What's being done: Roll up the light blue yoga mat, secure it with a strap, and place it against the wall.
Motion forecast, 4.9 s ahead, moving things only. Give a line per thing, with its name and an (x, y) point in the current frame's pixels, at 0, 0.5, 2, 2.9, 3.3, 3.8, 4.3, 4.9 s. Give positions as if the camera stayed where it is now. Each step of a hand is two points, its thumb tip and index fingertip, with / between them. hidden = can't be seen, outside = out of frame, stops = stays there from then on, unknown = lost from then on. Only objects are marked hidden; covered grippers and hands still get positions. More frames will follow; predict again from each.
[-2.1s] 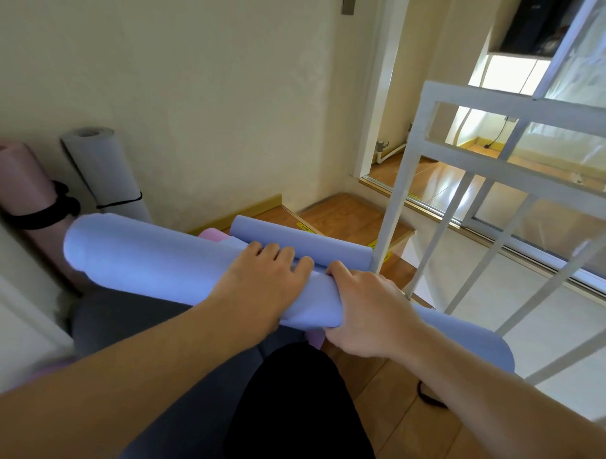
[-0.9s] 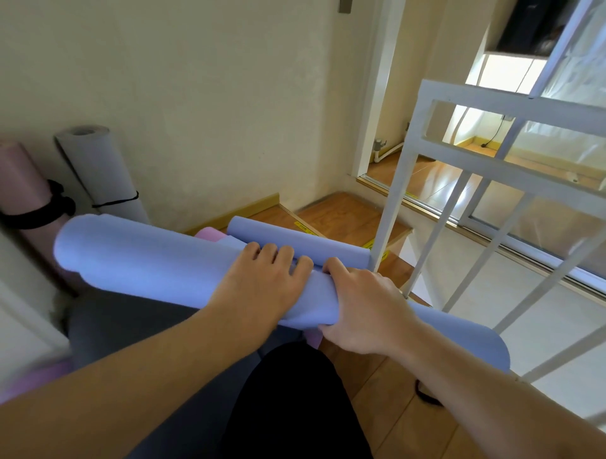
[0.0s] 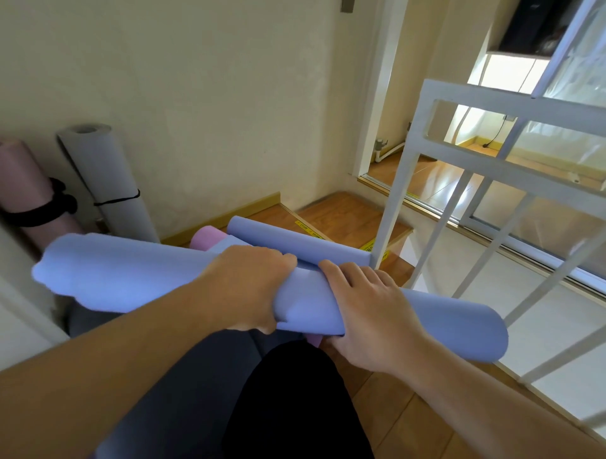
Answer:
light blue yoga mat: (299, 298) (299, 299) (290, 295) (260, 312) (259, 310) (265, 316) (240, 319) (266, 323)
left hand: (277, 318)/(289, 268) (278, 306)/(295, 261) (268, 303)/(275, 257) (105, 330)/(113, 301) (97, 336)/(103, 300) (126, 332)/(126, 299) (124, 303)/(120, 296) (109, 296)/(137, 302)
right hand: (319, 336)/(321, 266) (313, 337)/(313, 271) (285, 339)/(283, 252) (263, 344)/(262, 293) (276, 253)/(293, 280) (225, 286)/(233, 284) (105, 360)/(127, 322) (79, 373)/(105, 345)

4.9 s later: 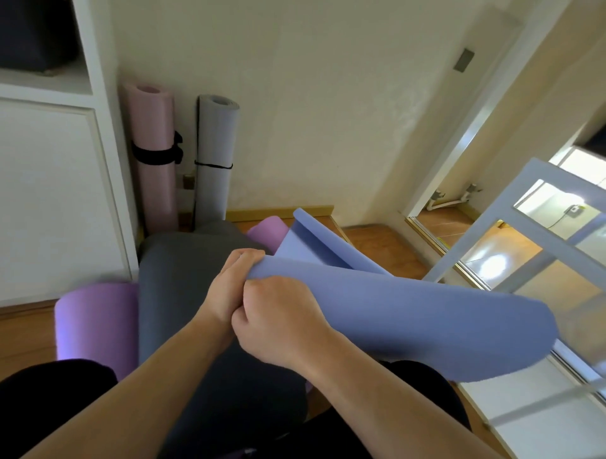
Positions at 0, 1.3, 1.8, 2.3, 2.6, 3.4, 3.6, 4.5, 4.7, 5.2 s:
light blue yoga mat: (383, 317) (401, 309) (398, 318) (404, 316) (399, 319) (406, 313) (406, 312) (408, 314) (412, 317) (416, 313)
left hand: (261, 248)/(268, 261) (277, 244)/(270, 243) (378, 320)/(383, 288) (375, 322)/(403, 278) (384, 332)/(392, 291) (373, 333)/(407, 285) (388, 319)/(412, 285) (400, 330)/(413, 286) (374, 314)/(414, 278) (381, 325)/(415, 275)
right hand: (238, 299)/(245, 285) (394, 326)/(403, 288) (401, 354)/(419, 285) (424, 346)/(439, 310) (420, 356)/(433, 303) (419, 346)/(436, 303) (419, 347)/(431, 294) (424, 346)/(437, 297) (428, 342)/(438, 296) (430, 341)/(441, 292)

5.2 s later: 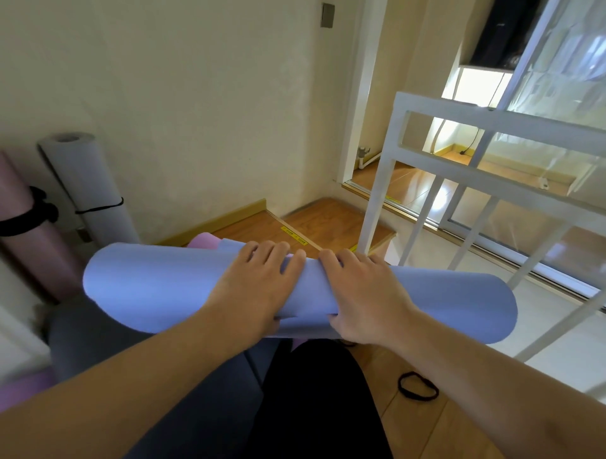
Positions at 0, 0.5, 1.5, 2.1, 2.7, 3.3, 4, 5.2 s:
light blue yoga mat: (303, 292) (304, 295) (309, 294) (308, 293) (307, 292) (310, 294) (307, 285) (313, 279)
left hand: (275, 318)/(291, 256) (289, 317)/(299, 265) (299, 308)/(303, 265) (298, 302)/(305, 254) (295, 297)/(303, 250) (301, 301)/(307, 253) (292, 294)/(301, 242) (298, 295)/(303, 236)
right hand: (324, 315)/(319, 262) (327, 324)/(323, 262) (329, 328)/(322, 254) (325, 327)/(320, 248) (323, 325)/(319, 242) (325, 326)/(322, 256) (329, 317)/(325, 239) (333, 310)/(324, 221)

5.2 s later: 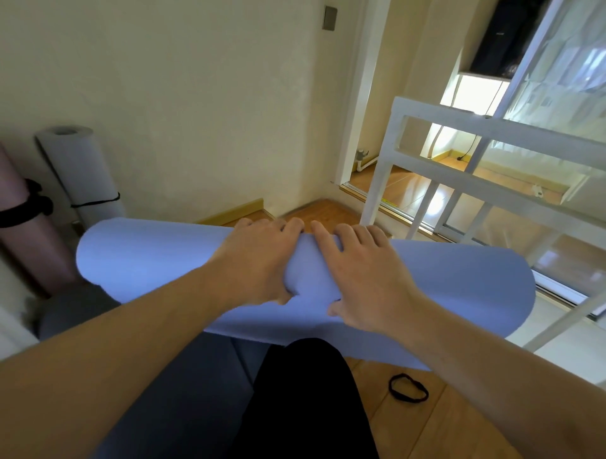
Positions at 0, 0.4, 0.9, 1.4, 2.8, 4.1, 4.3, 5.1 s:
light blue yoga mat: (306, 278) (306, 275) (302, 278) (291, 279) (281, 281) (278, 280) (276, 278) (251, 276)
left hand: (291, 294)/(298, 236) (282, 293)/(293, 229) (278, 301)/(281, 234) (276, 313)/(281, 233) (248, 320)/(257, 233) (249, 322)/(258, 237) (236, 309)/(249, 240) (240, 305)/(239, 239)
right hand: (325, 310)/(319, 222) (322, 298)/(317, 229) (323, 299)/(318, 231) (322, 297)/(312, 232) (299, 303)/(294, 242) (306, 307)/(294, 238) (295, 303)/(285, 231) (281, 312)/(254, 219)

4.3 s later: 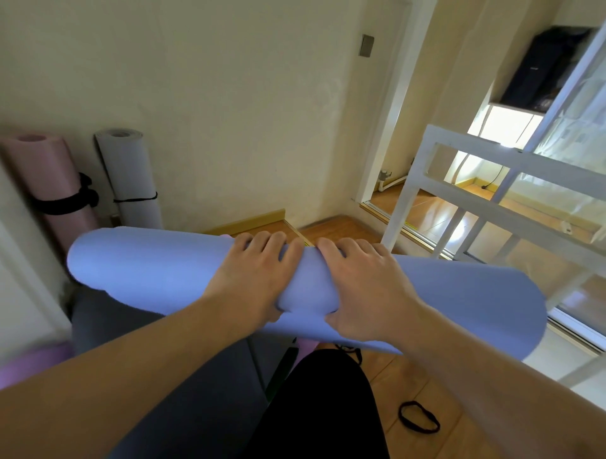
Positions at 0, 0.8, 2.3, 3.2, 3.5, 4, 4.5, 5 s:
light blue yoga mat: (308, 287) (285, 282) (260, 297) (215, 253) (154, 229) outside outside outside
left hand: (267, 312)/(286, 249) (273, 308)/(277, 246) (256, 331)/(264, 248) (194, 289)/(172, 217) (108, 245)/(55, 222) outside outside outside
right hand: (325, 312)/(320, 243) (310, 319)/(294, 229) (293, 323)/(276, 249) (244, 281)/(240, 216) (163, 265)/(185, 207) outside/(11, 276) outside outside

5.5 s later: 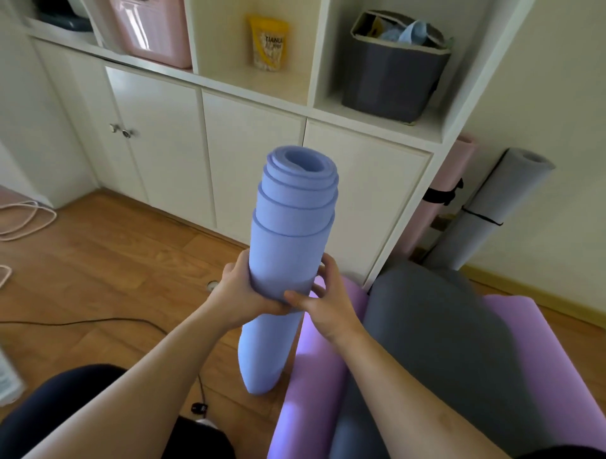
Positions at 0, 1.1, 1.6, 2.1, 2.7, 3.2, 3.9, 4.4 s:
light blue yoga mat: (279, 284) (265, 290) (251, 289) (259, 294) (269, 288) (264, 298) (259, 297) (257, 302)
left hand: (299, 311)/(269, 250) (276, 163)/(282, 194) (249, 171)/(254, 187) (258, 188)/(257, 194) (274, 175)/(285, 201) (269, 199)/(270, 221) (264, 196)/(266, 216) (262, 198)/(260, 213)
right hand: (285, 298)/(306, 255) (302, 179)/(287, 172) (291, 184)/(266, 191) (298, 201)/(287, 188) (307, 184)/(287, 191) (301, 208)/(290, 196) (298, 209)/(279, 207) (296, 209)/(274, 214)

